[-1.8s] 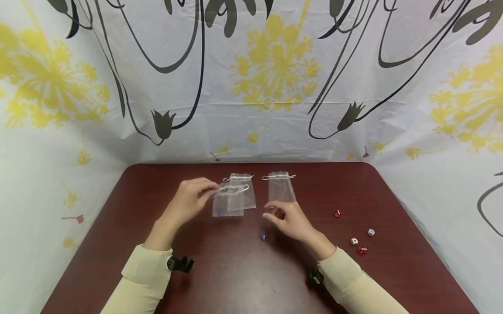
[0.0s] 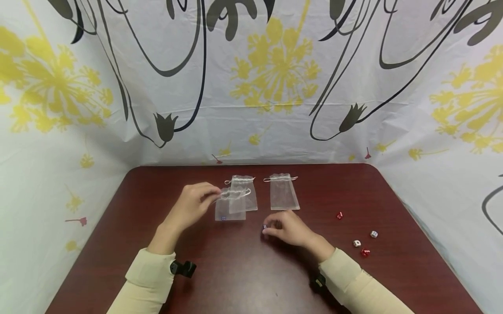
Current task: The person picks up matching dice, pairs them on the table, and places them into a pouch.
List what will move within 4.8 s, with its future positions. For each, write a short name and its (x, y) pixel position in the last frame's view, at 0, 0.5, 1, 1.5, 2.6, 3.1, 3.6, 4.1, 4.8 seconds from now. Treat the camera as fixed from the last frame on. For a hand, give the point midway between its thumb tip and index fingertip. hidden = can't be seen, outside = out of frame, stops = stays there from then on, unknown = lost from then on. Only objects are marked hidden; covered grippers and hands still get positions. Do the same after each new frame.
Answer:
sheer white drawstring pouch: (231, 206) (232, 207) (234, 210) (239, 210) (237, 208) (241, 208) (235, 202) (217, 199) (190, 200)
blue die: (265, 229) (261, 205) (255, 193) (244, 190) hidden hidden hidden hidden hidden
left hand: (225, 195) (226, 196) (229, 197) (235, 198) (234, 195) (229, 191) (216, 189) (198, 187) (171, 187)
right hand: (268, 230) (265, 208) (259, 197) (247, 193) (257, 200) (264, 192) (269, 191) (252, 190) (219, 187)

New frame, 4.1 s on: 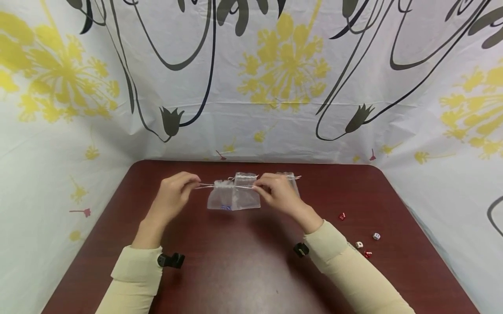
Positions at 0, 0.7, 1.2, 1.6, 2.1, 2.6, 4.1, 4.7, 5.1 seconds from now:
sheer white drawstring pouch: (222, 196) (194, 195) (199, 188) stops
left hand: (203, 183) (175, 182) (182, 171) (200, 180) (233, 192) (248, 208) (248, 215) stops
right hand: (257, 188) (224, 184) (221, 170) (233, 176) (263, 187) (282, 192) (351, 203) (347, 216) (347, 219)

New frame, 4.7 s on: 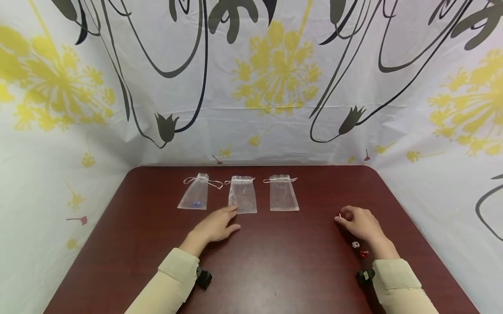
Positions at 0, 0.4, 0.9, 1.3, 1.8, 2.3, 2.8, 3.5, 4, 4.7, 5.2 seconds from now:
red die: (340, 215) (339, 216) (338, 212) (332, 204) (322, 201) (298, 203) (269, 212) (245, 232) (249, 236) stops
right hand: (342, 216) (342, 219) (342, 214) (335, 206) (325, 203) (301, 207) (271, 214) (248, 234) (251, 240) (266, 227) (295, 224)

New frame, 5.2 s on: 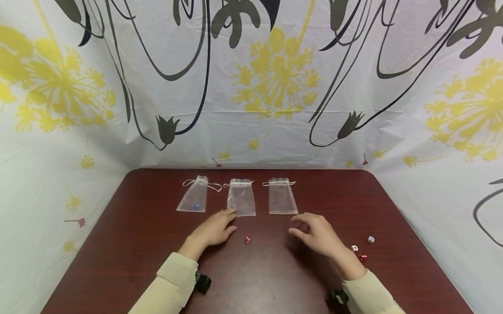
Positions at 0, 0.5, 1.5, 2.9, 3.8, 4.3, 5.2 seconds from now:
red die: (363, 257) hidden hidden (361, 246) (364, 250) (362, 251) (363, 244)
right hand: (295, 226) (330, 228) (357, 247) (359, 244) (359, 250) (373, 229) (365, 247)

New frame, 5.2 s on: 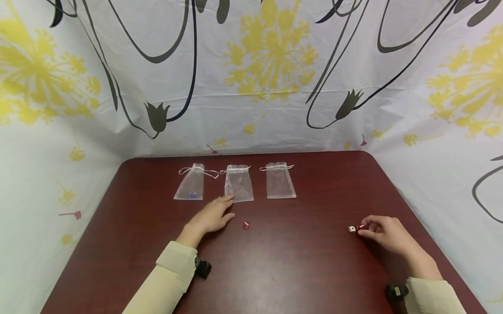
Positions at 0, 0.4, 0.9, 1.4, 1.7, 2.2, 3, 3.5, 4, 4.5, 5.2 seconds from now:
red die: (362, 228) (352, 218) (321, 211) (291, 215) (277, 220) (264, 225) stops
right hand: (364, 230) (355, 222) (324, 215) (293, 217) (280, 223) (269, 229) (271, 205) (266, 193) (266, 188) (268, 191) (269, 184)

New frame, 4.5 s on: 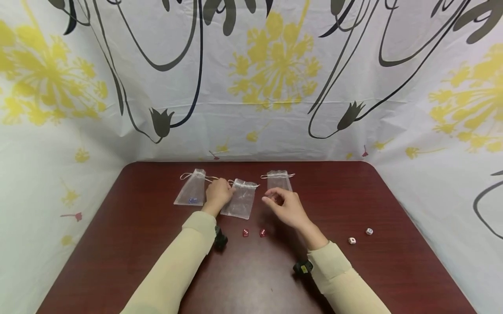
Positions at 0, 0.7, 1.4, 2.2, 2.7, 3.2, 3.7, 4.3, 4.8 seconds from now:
sheer white drawstring pouch: (240, 199) (243, 193) (251, 189) (245, 192) (239, 196) (233, 196) (230, 196) stops
left hand: (236, 192) (238, 185) (242, 184) (238, 181) (234, 186) (229, 186) (226, 186) stops
right hand: (268, 198) (269, 191) (271, 181) (265, 187) (259, 190) (257, 196) (251, 216) (247, 234) (248, 233)

